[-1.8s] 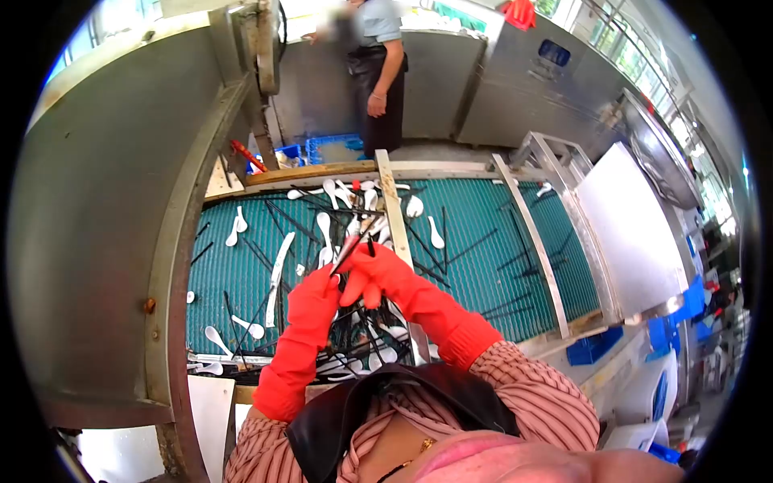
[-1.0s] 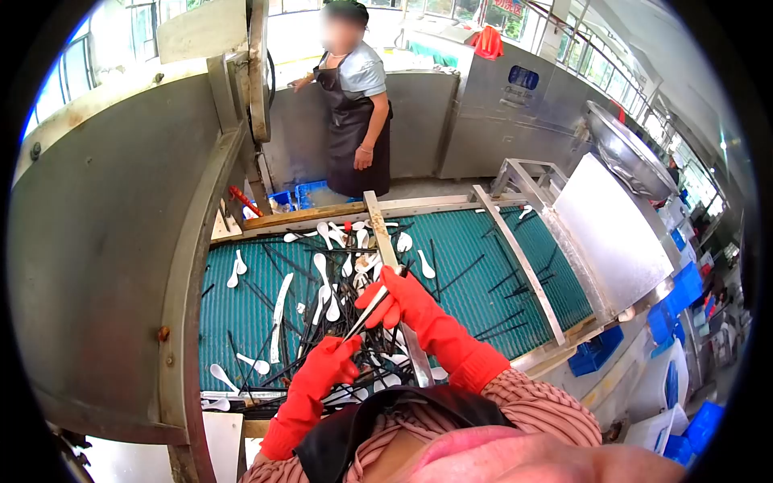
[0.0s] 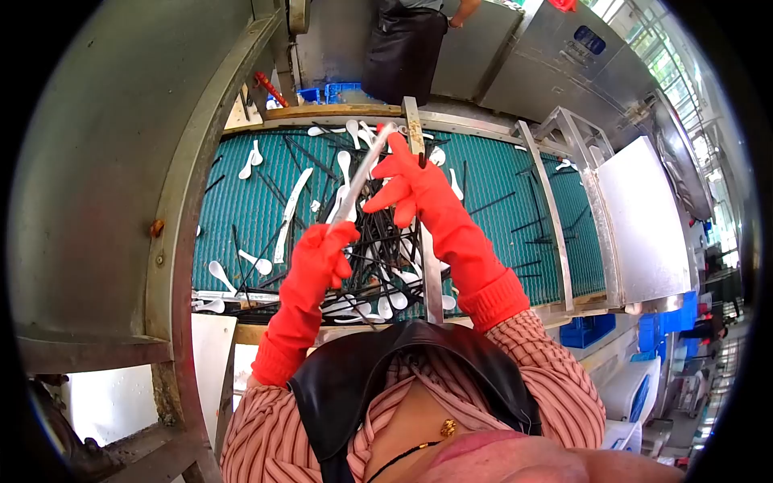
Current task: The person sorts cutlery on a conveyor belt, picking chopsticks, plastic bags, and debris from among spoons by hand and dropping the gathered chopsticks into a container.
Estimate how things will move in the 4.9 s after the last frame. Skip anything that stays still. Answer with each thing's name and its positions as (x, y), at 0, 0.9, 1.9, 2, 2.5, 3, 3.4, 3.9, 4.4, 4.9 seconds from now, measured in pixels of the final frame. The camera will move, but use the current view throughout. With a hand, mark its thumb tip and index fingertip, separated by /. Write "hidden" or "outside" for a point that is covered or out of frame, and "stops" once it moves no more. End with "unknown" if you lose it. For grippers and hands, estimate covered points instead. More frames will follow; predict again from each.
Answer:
long white chopstick wrapper: (360, 179) (372, 206) (367, 194) (373, 193) (377, 205) (367, 206) (358, 200) (367, 223) (295, 247) (295, 247)
few black chopsticks: (422, 159) (422, 156) (409, 166) (410, 164) (418, 170) (398, 183) (405, 189) (441, 176) (441, 179) (425, 227)
left hand: (345, 230)/(351, 238) (355, 247)/(355, 244) (349, 237)/(350, 233) (354, 238)/(354, 233) (359, 245)/(369, 247) (355, 232)/(364, 247) (348, 223)/(363, 231) (326, 254)/(337, 265) (301, 208)/(272, 208) (270, 195)/(262, 198)
right hand: (405, 142)/(382, 173) (401, 142)/(378, 191) (375, 153)/(366, 197) (384, 152)/(368, 197) (385, 162)/(383, 190) (366, 199)/(365, 208) (372, 204)/(367, 210) (457, 141)/(428, 163) (487, 154)/(455, 163) (438, 168)/(408, 179)

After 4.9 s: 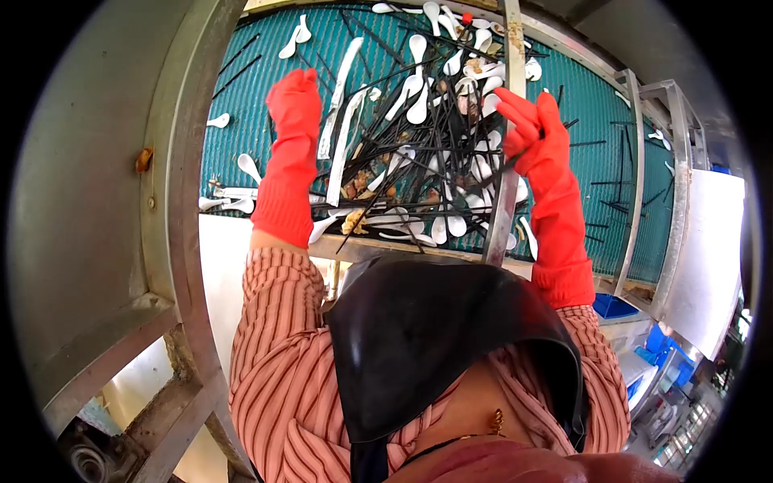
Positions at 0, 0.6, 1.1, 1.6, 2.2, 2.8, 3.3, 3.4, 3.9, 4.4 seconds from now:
long white chopstick wrapper: (341, 145) (338, 121) (334, 66) (334, 13) (371, 21) outside hidden hidden hidden hidden
long white chopstick wrapper: (338, 92) (338, 92) (352, 73) (349, 52) (365, 22) outside hidden hidden hidden hidden
few black chopsticks: (515, 159) (490, 178) (526, 133) (531, 104) (530, 107) (529, 102) (525, 99) (522, 99) (512, 92) hidden
wrapped pair of chopsticks: (239, 193) (239, 193) (239, 193) (239, 193) (239, 193) (239, 193) (239, 193) (239, 193) (293, 190) (286, 114)
left hand: (316, 78)/(307, 82) (324, 130)/(319, 130) (350, 86)/(330, 90) (338, 33)/(334, 39) (360, 47)/(351, 44) outside (322, 66)/(297, 51) (268, 92)/(237, 88) (267, 152)/(252, 161) (322, 118)/(296, 112)
right hand: (550, 96)/(507, 93) (503, 100)/(461, 122) (516, 108)/(467, 128) (519, 81)/(473, 91) (514, 80)/(475, 90) (518, 80)/(475, 92) (514, 71)/(467, 93) (513, 78)/(468, 88) (497, 71)/(460, 89) (458, 99)/(479, 95)

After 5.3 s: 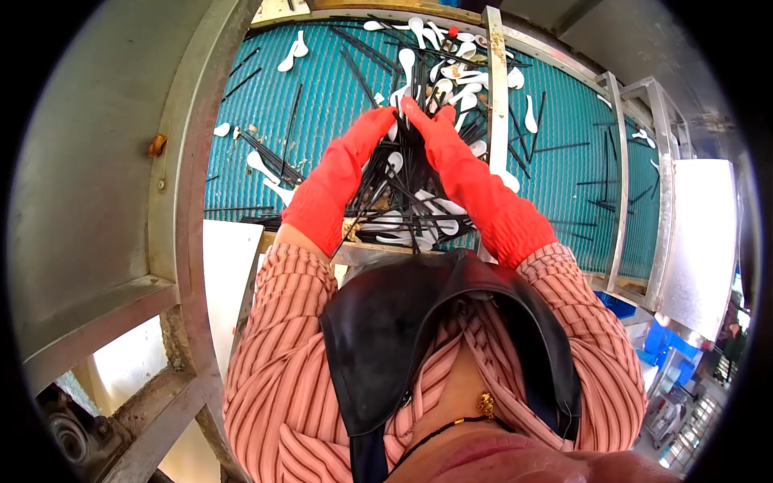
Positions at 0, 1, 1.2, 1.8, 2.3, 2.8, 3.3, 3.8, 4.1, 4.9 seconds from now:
bundle of black chopsticks: (408, 151) (399, 112) (399, 123) (405, 108) (422, 115) (423, 129) (422, 150) (427, 149) (424, 156) (507, 155)
wrapped pair of chopsticks: hidden hidden hidden hidden (393, 119) (386, 129) (388, 158) (390, 183) (348, 145) (335, 139)
white soup spoon: hidden (351, 126) (366, 163) (366, 123) (349, 127) (355, 105) (360, 113) (298, 115) stops
left hand: (396, 112)/(404, 114) (419, 138)/(404, 87) (412, 139)/(401, 103) (417, 134)/(414, 112) (403, 132)/(405, 114) (400, 124)/(393, 107) (404, 127)/(412, 117) (419, 130)/(402, 112) (344, 99)/(358, 99) (458, 185)/(431, 125)
right hand: (409, 104)/(422, 104) (384, 130)/(401, 69) (383, 152)/(392, 81) (389, 91)/(382, 80) (386, 111)/(376, 93) (394, 104)/(386, 96) (430, 98)/(419, 106) (411, 114)/(395, 121) (436, 105)/(416, 117) (598, 137)/(579, 115)

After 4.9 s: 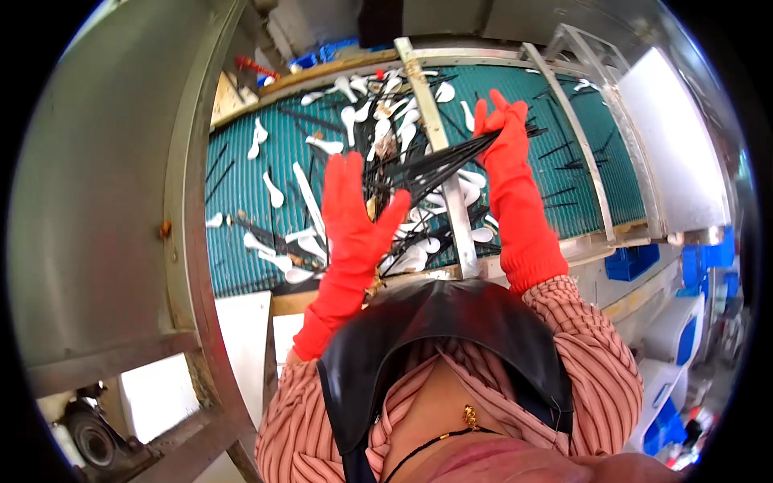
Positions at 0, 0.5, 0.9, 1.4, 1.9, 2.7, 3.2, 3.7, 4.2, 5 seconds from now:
bundle of black chopsticks: (449, 159) (494, 184) (507, 181) (584, 219) (610, 316) (651, 323) (701, 224) hidden hidden hidden
left hand: (401, 198)/(356, 159) (401, 171)/(412, 158) (449, 176)/(431, 156) (456, 203)/(436, 178) (522, 209)/(503, 175) (577, 258)/(584, 224) (587, 260)/(596, 226) (590, 261)/(593, 230) (536, 264)/(527, 244) (383, 238)/(376, 230)
right hand: (517, 103)/(495, 94) (561, 150)/(548, 138) (562, 145)/(532, 132) (623, 198)/(620, 194) (636, 335)/(636, 342) (662, 345)/(661, 343) (710, 253)/(707, 245) (649, 292)/(647, 284) (646, 262)/(634, 251) (499, 192)/(480, 188)

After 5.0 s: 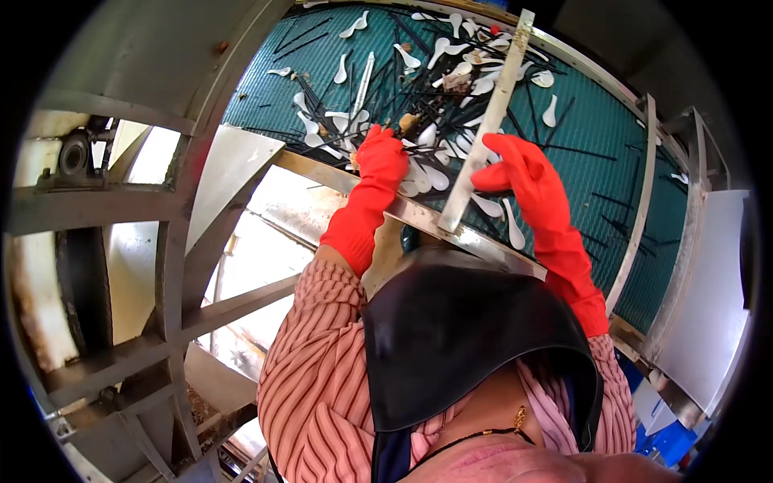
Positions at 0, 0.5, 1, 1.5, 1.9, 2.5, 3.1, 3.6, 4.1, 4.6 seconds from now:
bundle of black chopsticks: (437, 106) (437, 106) (437, 106) (437, 106) (440, 109) (439, 104) (416, 50) (419, 62) (423, 54) (486, 81)
left hand: (402, 152)/(400, 142) (377, 76)/(379, 83) (393, 71)/(391, 73) (398, 70)/(398, 71) (431, 62)/(429, 69) (444, 67)/(442, 85) (410, 43)/(413, 25) (411, 46)/(420, 36) (378, 29)/(421, 28) (375, 100)/(370, 83)
right hand: (507, 155)/(494, 144) (434, 81)/(442, 74) (445, 77)/(449, 71) (462, 80)/(468, 88) (458, 77)/(459, 80) (437, 86)/(434, 89) (400, 51)/(409, 18) (396, 66)/(394, 49) (399, 55)/(413, 19) (498, 16)/(493, 15)

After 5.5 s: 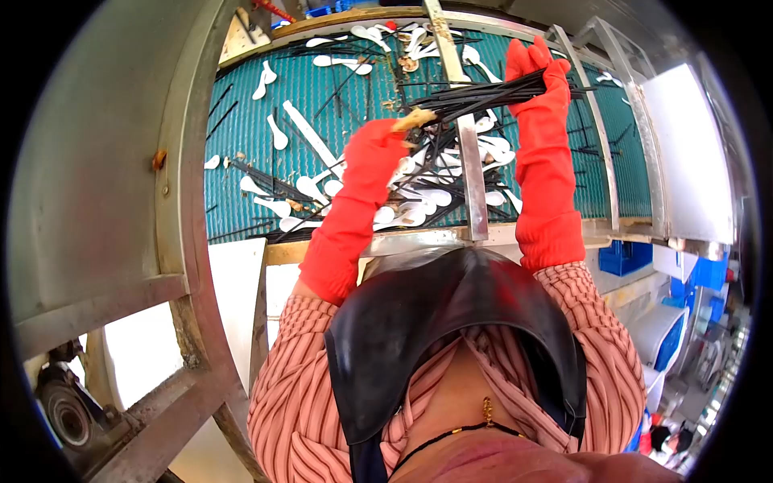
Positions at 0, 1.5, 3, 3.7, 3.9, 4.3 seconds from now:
bundle of black chopsticks: (495, 94) (652, 264) (687, 227) hidden hidden hidden
yellowish food scrap: (413, 120) hidden hidden (354, 153) stops
left hand: (396, 138)/(395, 124) (627, 284)/(632, 269) (601, 240)/(599, 215) (525, 259)/(521, 241) (496, 269)/(490, 254) (436, 277)/(425, 265)
right hand: (558, 58)/(539, 45) (664, 262)/(657, 249) (671, 274)/(665, 265) (630, 251)/(615, 239) (631, 235)/(612, 225) (524, 207)/(524, 184)

